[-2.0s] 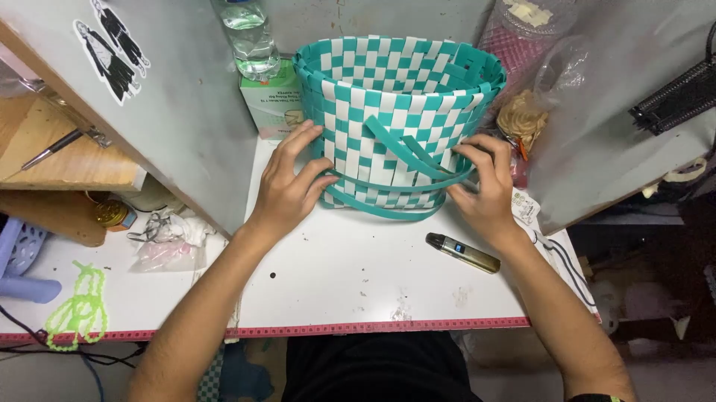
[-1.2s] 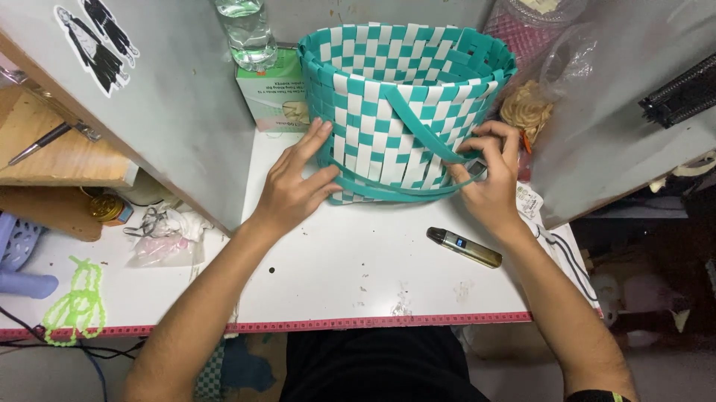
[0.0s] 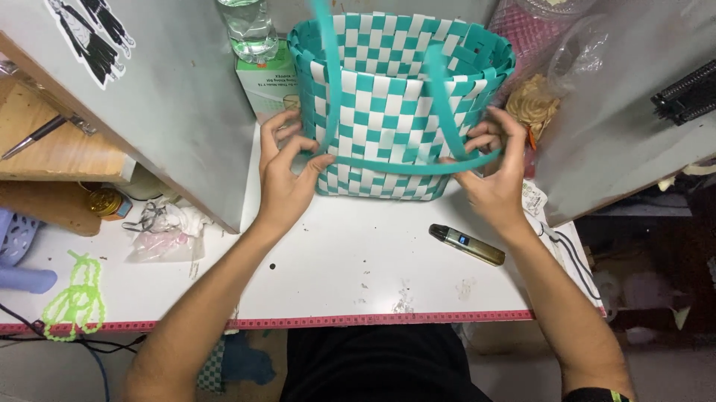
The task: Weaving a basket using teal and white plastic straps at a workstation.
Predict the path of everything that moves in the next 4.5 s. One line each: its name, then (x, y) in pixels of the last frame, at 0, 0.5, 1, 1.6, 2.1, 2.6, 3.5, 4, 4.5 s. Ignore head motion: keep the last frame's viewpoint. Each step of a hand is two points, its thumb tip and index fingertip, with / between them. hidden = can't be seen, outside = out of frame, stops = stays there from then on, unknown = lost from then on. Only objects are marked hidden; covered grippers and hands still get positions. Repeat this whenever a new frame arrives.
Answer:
teal and white woven basket: (394, 106) (393, 106) (396, 105) (394, 106) (394, 105) (392, 104) (390, 103) (391, 101) (388, 88)
left hand: (332, 152)/(317, 153) (333, 158)/(316, 154) (312, 144)/(313, 146) (335, 171)/(329, 161) (335, 166)/(320, 160) (334, 157)/(316, 156) (331, 152)/(315, 152) (339, 159)/(325, 157) (342, 129)/(321, 131)
right hand: (442, 157)/(497, 107) (445, 155)/(477, 127) (443, 155)/(463, 146) (434, 179)/(449, 165) (436, 167)/(448, 161) (433, 167)/(449, 158) (433, 160)/(453, 163) (438, 148)/(458, 153) (433, 113)/(457, 119)

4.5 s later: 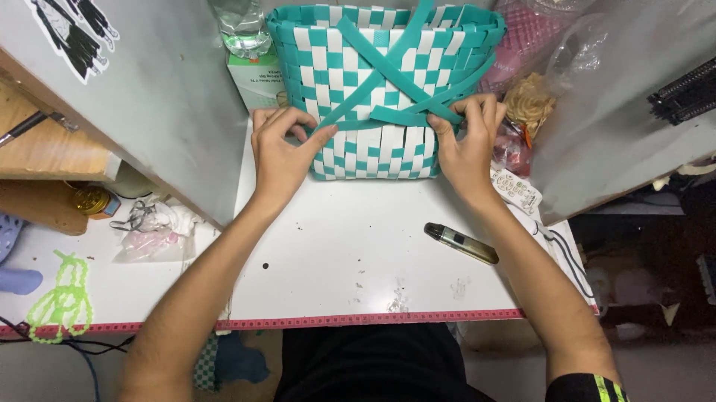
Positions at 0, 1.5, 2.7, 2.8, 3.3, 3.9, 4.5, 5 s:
teal and white woven basket: (384, 87) (404, 93) (425, 102) (423, 100) (416, 99) (420, 101) (427, 100) (427, 101)
left hand: (336, 128)/(315, 130) (337, 166)/(333, 161) (338, 181)/(337, 175) (341, 188)/(339, 178) (336, 221)/(319, 206) (322, 226)/(296, 217) (305, 244)/(292, 244) (323, 288)/(320, 280)
right hand: (429, 113)/(453, 120) (455, 131)/(469, 137) (399, 248)/(380, 211) (402, 238)/(377, 198) (385, 201)/(358, 192) (396, 185)/(374, 184) (399, 182)/(382, 179) (399, 187)/(384, 180)

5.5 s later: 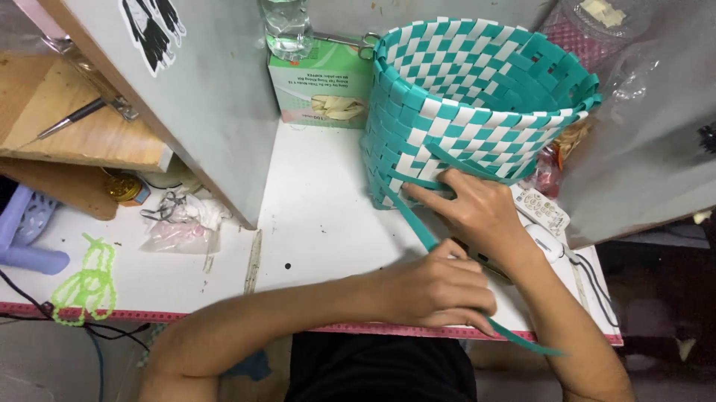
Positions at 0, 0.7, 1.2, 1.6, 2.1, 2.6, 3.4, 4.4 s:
teal and white woven basket: (468, 112) (473, 111) (472, 112) (473, 111) (466, 114) (465, 111) (471, 104) (482, 106)
left hand: (489, 331)/(497, 314) (526, 331)/(534, 317) (464, 389)/(455, 369) (561, 298)/(545, 299) (571, 304)/(578, 302) (364, 194)/(356, 175) (387, 170)/(367, 164) (394, 166)/(371, 164)
right hand: (427, 196)/(407, 188) (442, 186)/(437, 176) (433, 186)/(437, 179) (438, 189)/(437, 178) (417, 199)/(432, 180) (422, 184)/(427, 185) (426, 179)/(423, 182) (426, 180)/(427, 184)

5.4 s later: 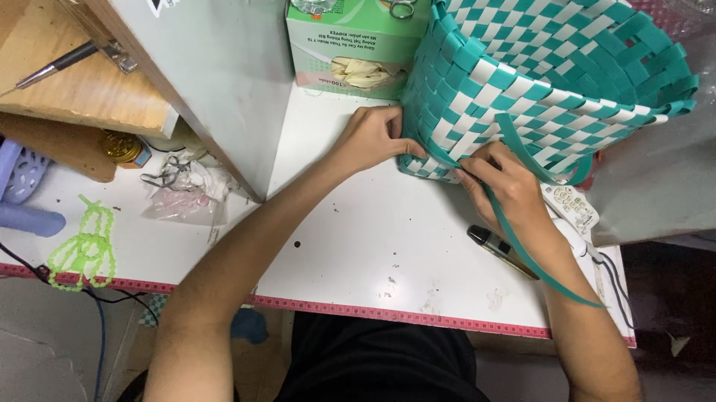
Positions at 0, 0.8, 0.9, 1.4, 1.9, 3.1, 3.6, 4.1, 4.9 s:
left hand: (427, 154)/(394, 140) (408, 145)/(395, 139) (408, 145)/(397, 138) (407, 165)/(398, 109) (398, 149)/(404, 93) (437, 147)/(422, 80) (415, 132)/(409, 77) (405, 123)/(405, 65) (409, 131)/(401, 90)
right hand: (457, 166)/(455, 170) (455, 169)/(452, 171) (455, 171)/(452, 172) (445, 180)/(446, 175) (449, 184)/(445, 173) (477, 190)/(452, 172) (461, 184)/(459, 155) (460, 187)/(467, 168) (464, 190)/(474, 172)

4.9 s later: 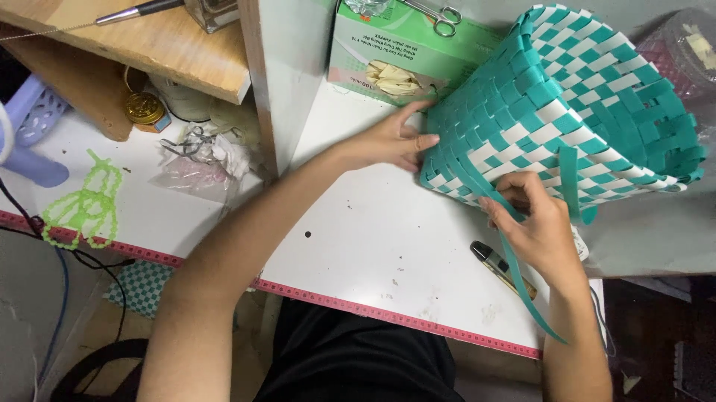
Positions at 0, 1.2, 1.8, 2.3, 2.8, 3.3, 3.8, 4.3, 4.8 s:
teal and white woven basket: (557, 117) (567, 120) (576, 119) (578, 118) (576, 117) (574, 117) (561, 122) (547, 124) (558, 134)
left hand: (442, 142)/(433, 103) (447, 150)/(444, 89) (458, 155)/(471, 100) (460, 158)/(479, 128) (454, 163)/(474, 126) (451, 167)/(455, 122) (437, 166)/(442, 129) (435, 201)/(446, 103) (442, 201)/(452, 104)
right hand: (484, 206)/(497, 190) (511, 194)/(534, 185) (498, 198)/(517, 189) (495, 196)/(489, 186) (494, 195)/(484, 202) (490, 199)/(479, 205) (493, 196)/(484, 206) (581, 223)/(569, 230) (569, 225)/(564, 233)

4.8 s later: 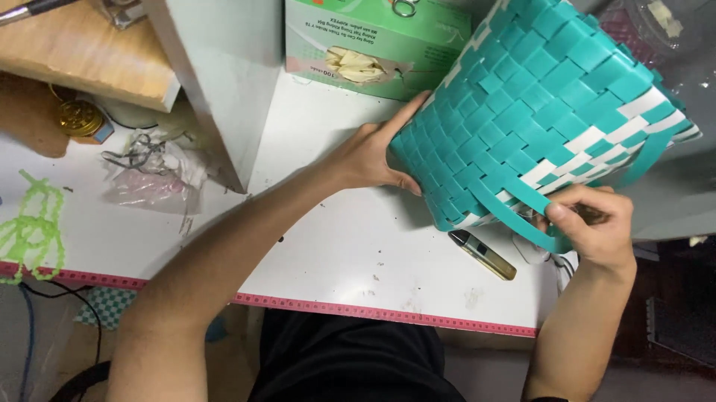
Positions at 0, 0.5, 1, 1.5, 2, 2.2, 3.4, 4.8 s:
teal and white woven basket: (531, 115) (534, 117) (530, 122) (525, 123) (547, 123) (540, 121) (523, 119) (523, 119)
left hand: (420, 193)/(422, 90) (415, 187)/(421, 90) (407, 170)/(420, 95) (400, 153)/(415, 102) (451, 190)/(467, 189) (457, 202)/(467, 184) (380, 151)/(401, 143) (380, 79)/(373, 87)
right hand: (548, 206)/(543, 214) (543, 191)/(546, 199) (517, 209)/(512, 200) (501, 237)/(490, 220) (498, 277)/(509, 236) (504, 273)/(513, 234) (583, 199)/(573, 191) (582, 191)/(588, 181)

